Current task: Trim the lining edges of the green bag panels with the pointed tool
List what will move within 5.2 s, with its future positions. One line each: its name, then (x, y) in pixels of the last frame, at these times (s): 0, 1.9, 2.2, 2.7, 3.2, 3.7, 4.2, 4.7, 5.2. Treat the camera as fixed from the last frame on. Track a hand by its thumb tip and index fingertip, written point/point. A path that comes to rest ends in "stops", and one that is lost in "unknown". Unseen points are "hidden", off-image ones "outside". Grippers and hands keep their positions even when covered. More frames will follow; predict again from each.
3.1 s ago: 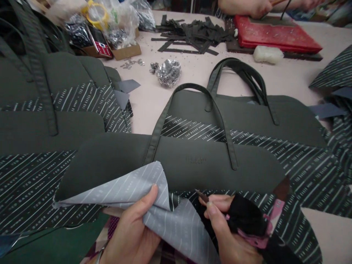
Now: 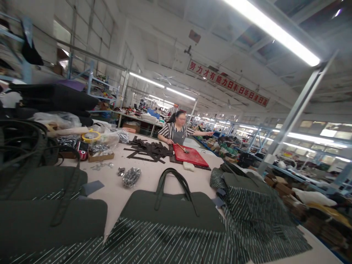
green bag panel with striped lining: (168, 231) (168, 231) (168, 231) (168, 248) outside outside outside outside outside

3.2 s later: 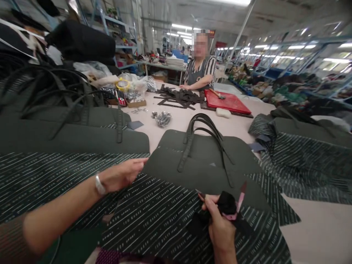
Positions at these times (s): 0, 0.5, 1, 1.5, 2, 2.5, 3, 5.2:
pointed tool with pink and black cloth wrapping: (227, 205) (230, 204) (226, 201) (217, 198) (217, 198) (214, 198) (210, 197) hidden
green bag panel with striped lining: (195, 197) (202, 199) (186, 195) (183, 193) (186, 195) (184, 195) (181, 195) (73, 152)
green bag panel with striped lining: (242, 167) (242, 167) (242, 167) (242, 167) (242, 167) (242, 167) (242, 167) (204, 170)
left hand: (147, 162)/(152, 166) (184, 184)/(186, 184) (161, 183)/(162, 178) (170, 181)/(173, 179) (174, 178)/(176, 178) (173, 179)/(177, 181) (173, 180)/(176, 181) (162, 165)/(156, 158)
right hand: (208, 198)/(205, 206) (211, 197)/(208, 204) (208, 197)/(204, 204) (199, 194)/(194, 199) (197, 192)/(195, 199) (196, 191)/(193, 198) (192, 190)/(190, 197) unknown

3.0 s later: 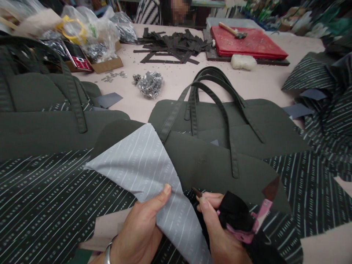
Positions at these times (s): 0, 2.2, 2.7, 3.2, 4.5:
pointed tool with pink and black cloth wrapping: (238, 214) hidden hidden (246, 212) hidden
green bag panel with striped lining: (187, 191) outside stops
green bag panel with striped lining: (245, 147) (228, 175) (249, 179) (154, 220) (159, 204)
left hand: (173, 184)/(178, 183) (149, 169)/(143, 150) (182, 178)/(170, 157) (47, 187)/(65, 181) (138, 194)/(150, 188)

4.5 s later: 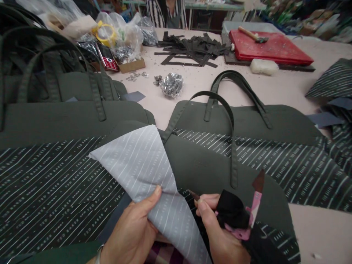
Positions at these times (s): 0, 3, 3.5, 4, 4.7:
pointed tool with pink and black cloth wrapping: hidden hidden hidden outside (252, 222)
green bag panel with striped lining: (190, 194) (46, 168) stops
green bag panel with striped lining: (245, 144) (229, 146) (250, 145) (186, 195) (200, 191)
left hand: (163, 185)/(171, 182) (180, 134)/(171, 118) (218, 131)/(220, 129) (114, 171)/(114, 158) (175, 186)/(181, 186)

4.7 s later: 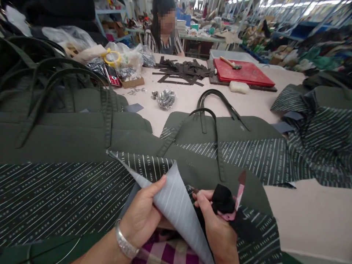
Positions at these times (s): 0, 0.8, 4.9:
pointed tool with pink and black cloth wrapping: (224, 201) (224, 205) (247, 213)
green bag panel with striped lining: (190, 189) (182, 196) (44, 176)
green bag panel with striped lining: (231, 145) (231, 145) (170, 193)
left hand: (167, 178)/(172, 178) (166, 180)/(173, 180) (102, 195)/(98, 181)
right hand: (202, 193)/(199, 203) (200, 194)/(198, 202) (219, 204)/(215, 210)

